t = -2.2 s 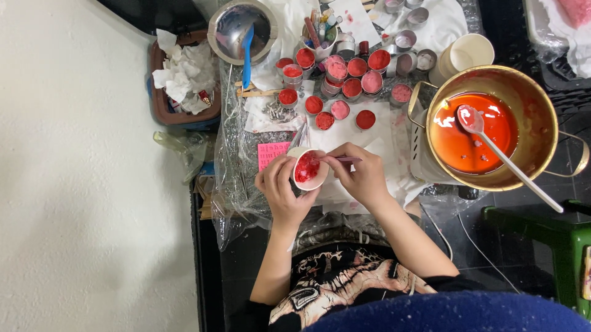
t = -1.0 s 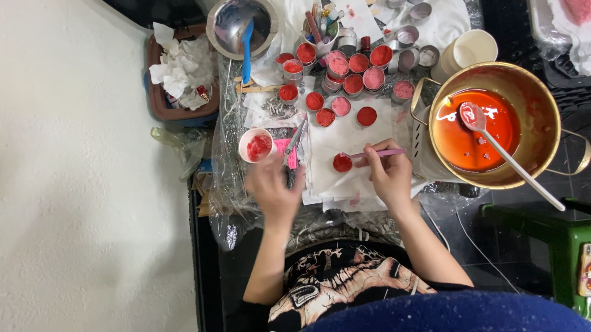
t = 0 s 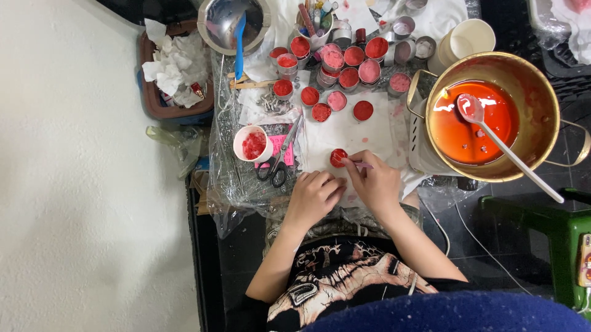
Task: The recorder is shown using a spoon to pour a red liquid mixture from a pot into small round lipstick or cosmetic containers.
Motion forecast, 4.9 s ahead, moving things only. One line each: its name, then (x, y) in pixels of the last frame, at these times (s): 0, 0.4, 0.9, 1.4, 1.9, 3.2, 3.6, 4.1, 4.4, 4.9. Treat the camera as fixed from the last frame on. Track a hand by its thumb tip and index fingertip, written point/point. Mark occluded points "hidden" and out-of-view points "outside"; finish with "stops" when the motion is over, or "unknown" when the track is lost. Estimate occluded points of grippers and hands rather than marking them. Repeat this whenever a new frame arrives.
paper cup of red and pink flakes: (253, 145) (253, 145) (253, 145) (253, 145) (253, 145) (305, 161) (307, 162) (304, 163) (295, 154) (294, 143)
pink tweezers: (358, 164) (368, 156) (363, 151) (358, 165) (359, 162) (326, 158) (332, 153) (335, 162) (358, 168) (360, 155)
left hand: (342, 190)/(342, 183) (343, 190)/(343, 183) (343, 191)/(343, 183) (343, 190)/(343, 181) (334, 186)/(332, 179) (312, 176)/(292, 155) (314, 178)/(293, 155) (314, 179)/(287, 156) (307, 173)/(276, 147) (306, 159)/(276, 133)
right hand: (344, 161)/(354, 161) (358, 153)/(364, 157) (353, 150)/(362, 150) (347, 166)/(356, 163) (350, 162)/(359, 159) (312, 159)/(323, 154) (318, 155)/(327, 151) (321, 164)/(328, 158) (344, 169)/(349, 165) (344, 153)/(347, 152)

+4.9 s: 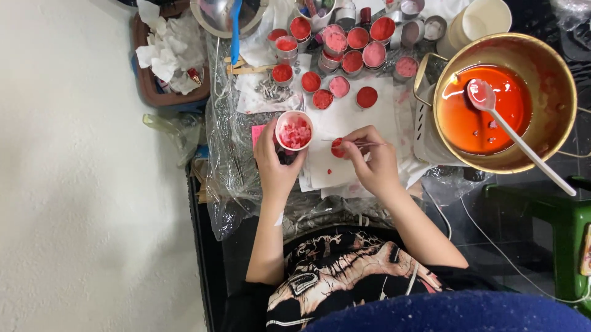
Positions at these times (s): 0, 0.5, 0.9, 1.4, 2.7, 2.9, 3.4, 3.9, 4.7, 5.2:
pink tweezers: (362, 144) (353, 174) (336, 179) (325, 139) (319, 133) (320, 136) (330, 133) (365, 147) (361, 155) (365, 157)
left hand: (306, 148)/(275, 121) (297, 185)/(295, 174) (295, 182)/(293, 176) (291, 181)/(288, 175) (290, 176)/(290, 165) (289, 178)/(291, 167) (289, 179)/(291, 165) (293, 150)/(287, 142) (316, 151)/(290, 119) (317, 161)/(286, 114)
right hand: (345, 142)/(348, 141) (343, 177)/(340, 169) (345, 189)/(330, 175) (312, 137)/(313, 133) (312, 138)/(317, 132) (312, 138)/(317, 131) (321, 137)/(325, 132) (357, 152)/(362, 146) (359, 156)/(363, 151) (364, 157)/(364, 151)

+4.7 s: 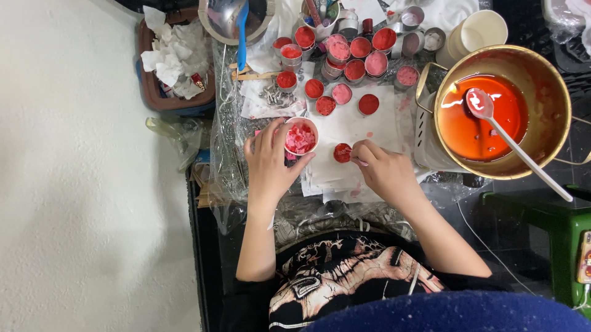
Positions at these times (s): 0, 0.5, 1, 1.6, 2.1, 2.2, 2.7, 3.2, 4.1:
paper cup of red and pink flakes: (299, 136) (299, 136) (300, 137) (311, 145) (313, 147) (312, 148) (314, 149) stops
pink tweezers: (358, 160) (362, 162) (367, 157) (350, 156) (334, 166) (333, 165) (331, 168) (332, 168) (331, 152)
left hand: (314, 156)/(289, 124) (315, 165)/(285, 119) (309, 159)/(282, 116) (311, 166)/(295, 130) (312, 167)/(297, 133) (313, 169)/(298, 134) (314, 170)/(298, 134) stops
right hand: (356, 161)/(360, 156) (361, 162)/(361, 156) (358, 159)/(362, 152) (339, 157)/(345, 150) (320, 165)/(322, 156) (319, 165)/(321, 156) (319, 165)/(321, 156) (323, 166)/(322, 155) (325, 155)/(331, 148)

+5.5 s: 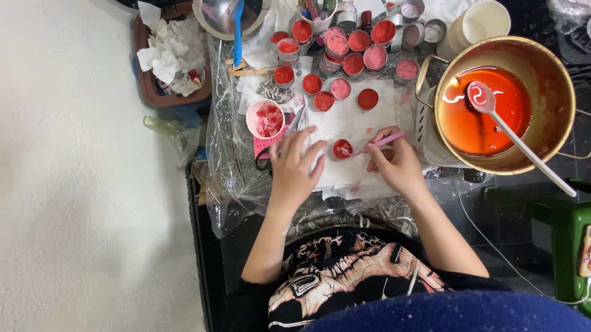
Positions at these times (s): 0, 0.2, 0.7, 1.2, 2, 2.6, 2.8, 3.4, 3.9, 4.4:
pink tweezers: (379, 144) (377, 144) (374, 145) (368, 151) (366, 158) (380, 156) (371, 150) (360, 153) (364, 151) (356, 153)
small metal tin of red wax: (343, 148) (343, 148) (343, 149) (344, 150) (343, 150) (343, 149) (322, 141) (322, 84) hidden hidden
left hand: (326, 157)/(323, 141) (337, 167)/(330, 138) (341, 165)/(335, 137) (342, 164)/(337, 137) (343, 163)/(340, 135) (343, 162)/(338, 130) (326, 155)/(315, 121) (320, 99)/(321, 71) (335, 80)/(333, 50) (340, 63)/(348, 26)
right hand: (369, 147)/(376, 142) (367, 148)/(374, 141) (362, 147)/(373, 142) (360, 155)/(366, 149) (359, 160)/(366, 153) (369, 154)/(378, 151) (366, 151)/(373, 144) (354, 159)/(358, 151) (356, 156)/(360, 150) (351, 160)/(354, 153)

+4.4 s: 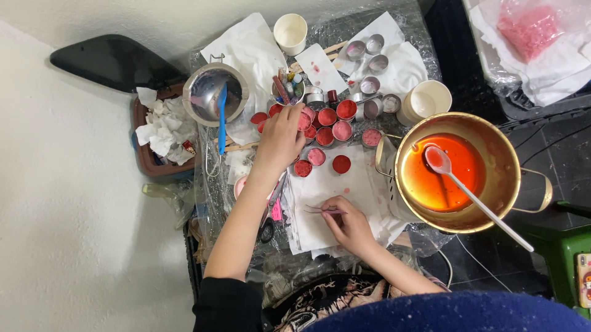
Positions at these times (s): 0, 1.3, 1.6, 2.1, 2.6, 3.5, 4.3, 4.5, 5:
pink tweezers: (325, 210) (328, 183) (328, 190) stops
small metal tin of pink wax: (303, 120) (301, 179) (313, 177) (378, 177) (401, 171) (445, 176) stops
long white plastic spoon: (476, 198) (476, 198) (476, 198) (480, 205) (516, 214) (553, 227) (561, 217) (564, 219) (569, 216)
left hand: (301, 132)/(301, 104) (308, 190)/(297, 166) (321, 190)/(311, 165) (382, 197)/(377, 164) (397, 188)/(402, 154) (435, 193)/(438, 165) (435, 195)/(436, 166) stops
right hand: (324, 215)/(326, 208) (328, 212)/(329, 189) (421, 274)/(440, 280) (512, 239)/(507, 231) (554, 250)/(539, 247) outside outside outside outside

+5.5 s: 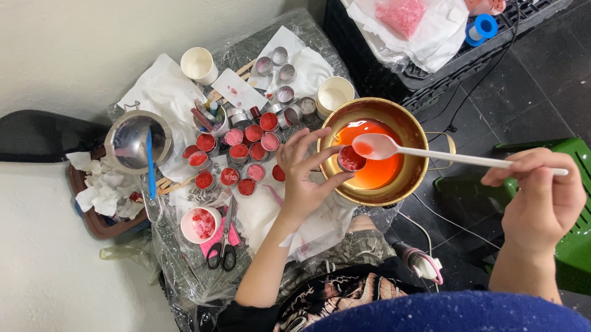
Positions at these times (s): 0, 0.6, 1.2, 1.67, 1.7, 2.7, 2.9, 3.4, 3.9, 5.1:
small metal tin of pink wax: (351, 159) (306, 178) (264, 213) (263, 217) (264, 217) (256, 224) (256, 224) (257, 227) (254, 227) (264, 225)
long white plastic spoon: (454, 158) (432, 158) (423, 143) (404, 139) (404, 139) (378, 150) (378, 151) (373, 158) (375, 156) (153, 170)
left hand: (353, 178)/(342, 151) (312, 192)/(295, 167) (272, 223)/(254, 208) (272, 226)/(254, 214) (272, 226)/(255, 215) (280, 240)/(241, 228) (280, 238)/(249, 233) (266, 232)/(242, 224) (264, 231)/(241, 226) (291, 243)/(263, 226)
right hand: (540, 165)/(519, 174) (495, 169)/(482, 171) (491, 154)/(478, 154) (472, 147)/(459, 146) (473, 148)/(459, 146) (450, 160)/(438, 158) (451, 162)/(438, 159) (440, 167)/(431, 165) (441, 165)/(432, 165) (183, 188)/(169, 163)

